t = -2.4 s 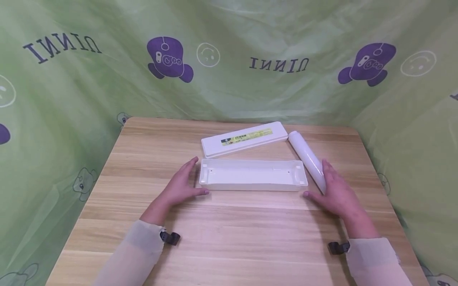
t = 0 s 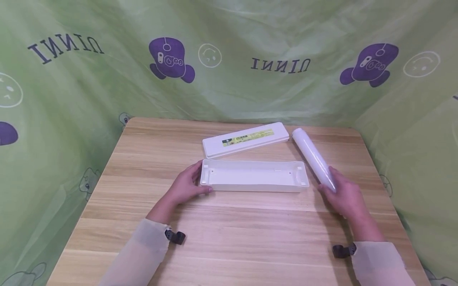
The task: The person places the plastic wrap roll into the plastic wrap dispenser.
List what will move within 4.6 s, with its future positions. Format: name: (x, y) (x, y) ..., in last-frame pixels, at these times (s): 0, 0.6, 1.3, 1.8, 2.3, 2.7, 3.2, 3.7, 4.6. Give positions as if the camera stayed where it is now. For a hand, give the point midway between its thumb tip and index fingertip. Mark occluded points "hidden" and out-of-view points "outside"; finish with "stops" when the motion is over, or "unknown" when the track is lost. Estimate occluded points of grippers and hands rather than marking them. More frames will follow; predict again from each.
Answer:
white plastic wrap roll: (313, 157) (313, 155) (311, 151) (308, 151) (305, 151) (303, 150) (299, 150) (294, 151) (286, 153)
right hand: (328, 176) (328, 173) (326, 169) (324, 169) (321, 168) (320, 168) (317, 166) (313, 166) (307, 166)

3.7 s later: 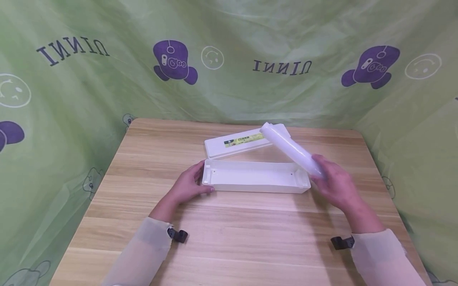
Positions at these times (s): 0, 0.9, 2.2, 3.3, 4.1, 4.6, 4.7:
white plastic wrap roll: (295, 152) (287, 153) (276, 156) (270, 164) (264, 168) (263, 170) (262, 171)
right hand: (314, 167) (308, 167) (296, 168) (286, 171) (278, 173) (275, 174) (274, 175)

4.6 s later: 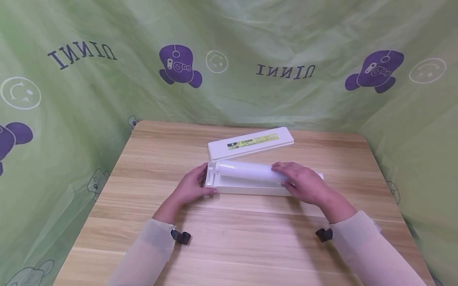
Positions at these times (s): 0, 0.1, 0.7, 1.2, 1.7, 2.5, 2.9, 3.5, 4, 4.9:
white plastic wrap roll: (266, 172) (265, 173) (262, 176) (260, 176) (259, 178) stops
right hand: (278, 177) (277, 178) (273, 179) (269, 179) (269, 180) (269, 180) (271, 179) (275, 180) (280, 180) (288, 180)

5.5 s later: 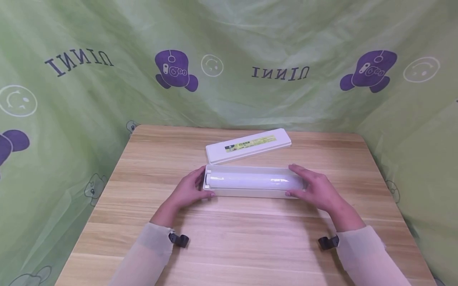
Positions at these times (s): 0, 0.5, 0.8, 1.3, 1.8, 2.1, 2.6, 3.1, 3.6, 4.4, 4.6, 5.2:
left hand: (210, 180) (210, 180) (210, 180) (211, 180) (211, 180) (211, 180) (211, 179) (210, 177) (211, 174) (205, 166) (204, 164) (201, 159)
right hand: (289, 181) (293, 181) (295, 180) (298, 179) stops

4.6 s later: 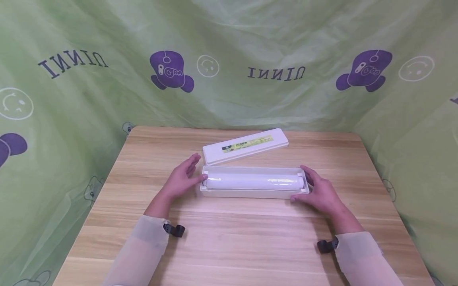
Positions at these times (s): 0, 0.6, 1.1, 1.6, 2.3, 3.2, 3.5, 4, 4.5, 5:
left hand: (201, 165) (198, 160) (198, 156) (198, 154) (200, 153) (203, 155) (204, 155) (208, 153) (211, 153) (213, 153)

